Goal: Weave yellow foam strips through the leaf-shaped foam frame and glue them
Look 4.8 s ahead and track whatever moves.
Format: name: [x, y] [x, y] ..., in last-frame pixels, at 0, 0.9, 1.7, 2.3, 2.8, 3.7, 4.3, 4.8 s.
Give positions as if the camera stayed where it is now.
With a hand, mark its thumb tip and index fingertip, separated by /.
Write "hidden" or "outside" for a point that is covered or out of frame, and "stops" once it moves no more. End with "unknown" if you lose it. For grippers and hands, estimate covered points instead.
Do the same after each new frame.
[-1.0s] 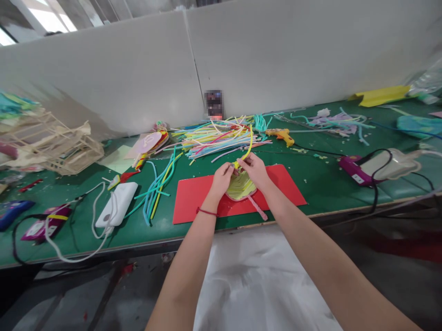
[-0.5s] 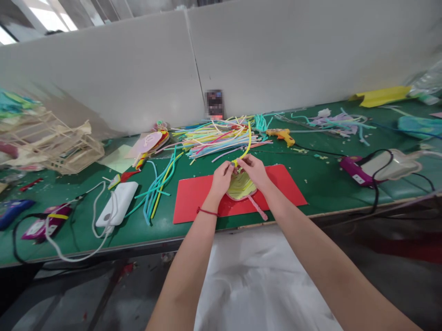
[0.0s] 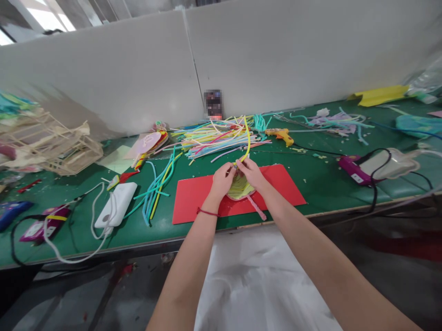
yellow fuzzy strip with coiled end: [249, 141] [237, 140] [228, 139] [224, 145] [225, 145] [226, 145] [232, 140] [237, 139]

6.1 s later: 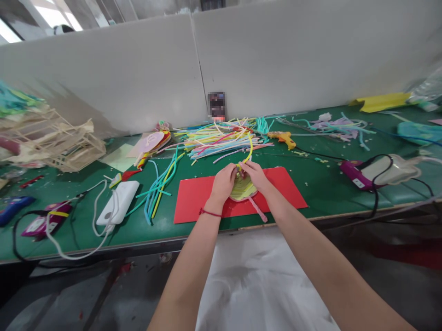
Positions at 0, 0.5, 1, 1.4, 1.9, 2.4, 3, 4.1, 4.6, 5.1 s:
yellow fuzzy strip with coiled end: [251, 143] [249, 143] [251, 143] [251, 142] [244, 144] [242, 145] [242, 143] [248, 142] [246, 141] [256, 143]
right hand: [239, 163]/[241, 171] [239, 163]/[244, 172] [239, 162]/[243, 172] [237, 164]/[241, 173] [238, 164]/[242, 173] [238, 163]/[242, 173] [241, 161]/[242, 166] [240, 162]/[241, 162] stops

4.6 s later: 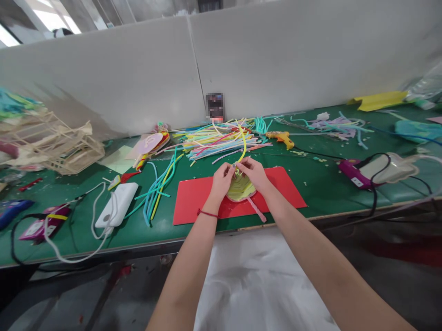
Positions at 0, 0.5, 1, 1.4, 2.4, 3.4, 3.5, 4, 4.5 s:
yellow fuzzy strip with coiled end: [244, 142] [255, 143] [255, 142] [255, 142] [250, 141] [255, 143] [255, 144] [258, 142] [248, 145]

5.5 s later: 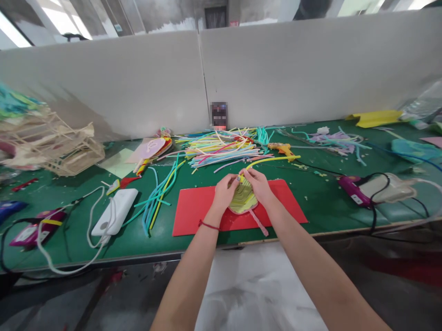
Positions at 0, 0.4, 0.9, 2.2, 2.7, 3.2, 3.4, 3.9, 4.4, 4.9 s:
yellow fuzzy strip with coiled end: [267, 160] [251, 153] [249, 154] [248, 158] [257, 156] [256, 156] [259, 157] [267, 161] stops
left hand: [239, 179]/[240, 180] [232, 176]/[234, 180] [233, 176]/[235, 181] [232, 175]/[234, 184] [234, 175]/[235, 183] [235, 175]/[236, 184] [235, 175]/[236, 184] [215, 170]/[222, 175] [214, 171]/[217, 179] [213, 172]/[216, 179]
right hand: [244, 172]/[240, 175] [236, 179]/[235, 173] [236, 177]/[237, 177] [235, 177]/[236, 178] [238, 174]/[238, 177] [238, 175]/[238, 177] [238, 174]/[239, 177] [247, 167]/[247, 171] stops

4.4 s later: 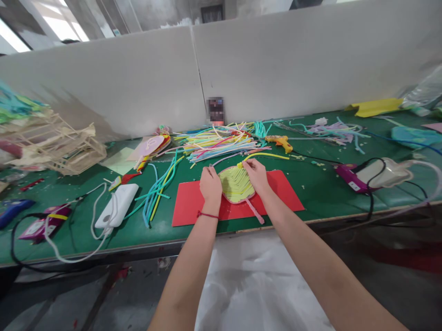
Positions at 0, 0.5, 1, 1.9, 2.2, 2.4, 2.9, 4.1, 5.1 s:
yellow fuzzy strip with coiled end: [261, 154] [263, 155] [267, 153] [239, 139] [239, 141] [244, 141] [245, 146] stops
left hand: [212, 166]/[216, 173] [211, 166]/[215, 173] [215, 165]/[220, 168] [230, 167]/[230, 177] [233, 167]/[232, 177] [234, 168]/[232, 177] [234, 167]/[234, 176] [234, 170]/[234, 179] [235, 170]/[234, 180]
right hand: [243, 163]/[244, 165] [244, 162]/[245, 165] [246, 161]/[246, 164] [233, 170]/[234, 169] [234, 169]/[235, 169] stops

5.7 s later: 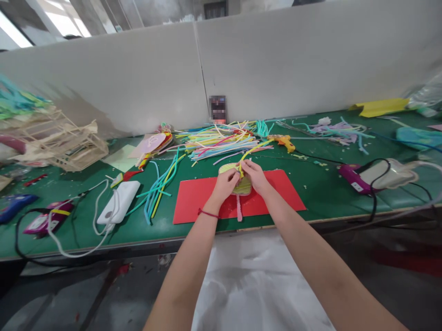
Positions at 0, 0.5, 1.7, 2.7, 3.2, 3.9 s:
yellow fuzzy strip with coiled end: [255, 149] [268, 169] [266, 181] [234, 180] [229, 164] [222, 166]
left hand: [239, 173]/[238, 182] [235, 166]/[235, 174] [232, 167]/[228, 176] [216, 170]/[213, 165] [239, 171]/[239, 160] [230, 163]/[235, 166]
right hand: [241, 162]/[238, 168] [240, 164]/[240, 166] [242, 161]/[235, 167] [246, 159]/[245, 157] stops

